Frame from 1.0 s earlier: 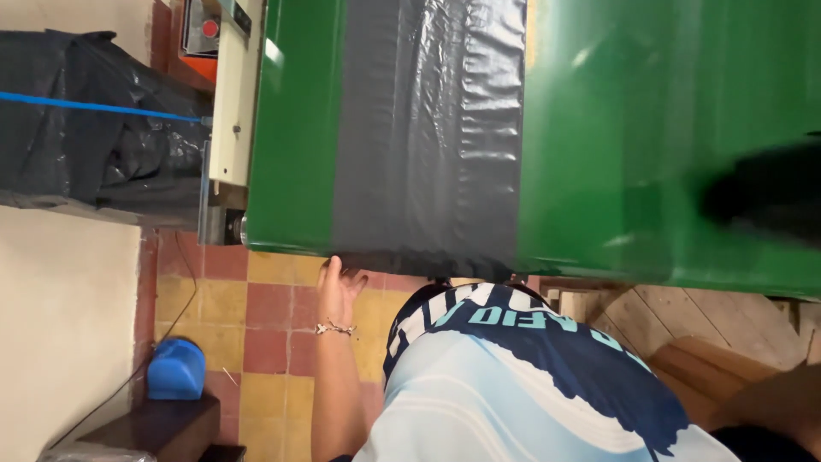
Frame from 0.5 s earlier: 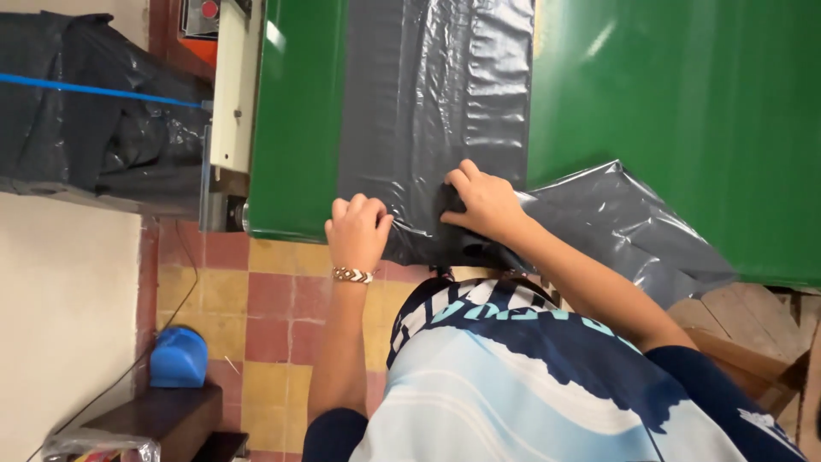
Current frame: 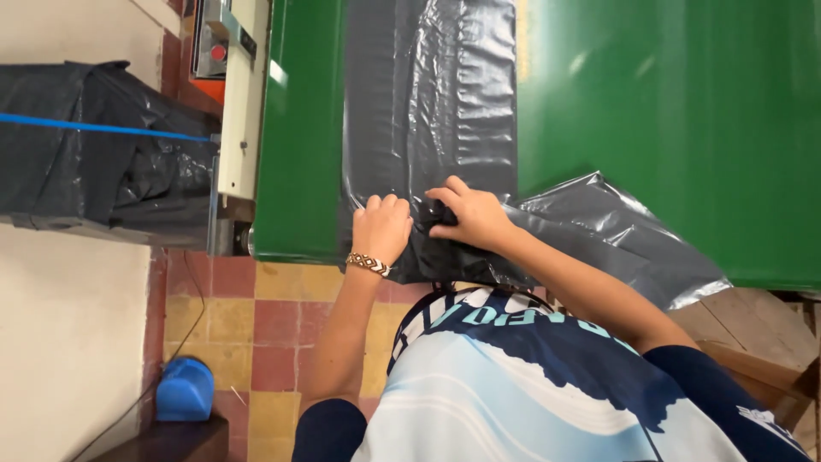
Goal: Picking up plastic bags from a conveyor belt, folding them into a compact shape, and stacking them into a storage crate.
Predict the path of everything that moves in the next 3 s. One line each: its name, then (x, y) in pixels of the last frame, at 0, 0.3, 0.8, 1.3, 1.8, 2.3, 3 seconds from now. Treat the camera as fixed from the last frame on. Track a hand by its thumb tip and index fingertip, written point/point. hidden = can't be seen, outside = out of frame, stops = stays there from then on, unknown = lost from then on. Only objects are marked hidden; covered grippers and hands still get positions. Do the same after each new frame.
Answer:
bunch of dark gray plastic bags: (609, 241) (618, 239) (709, 229) (620, 312) (545, 365) outside outside
dark gray plastic bag: (431, 128) (431, 100) hidden hidden hidden hidden hidden
dark gray plastic bag: hidden hidden (435, 139) (431, 141) (458, 211) outside outside
left hand: (410, 222)/(402, 218) (417, 203)/(407, 195) (406, 258)/(417, 244) (416, 270)/(418, 266) (476, 337)/(482, 338) outside outside
right hand: (431, 231)/(432, 199) (477, 190)/(477, 188) (773, 254)/(800, 230) (497, 291)/(491, 300) (535, 300)/(521, 297) outside outside

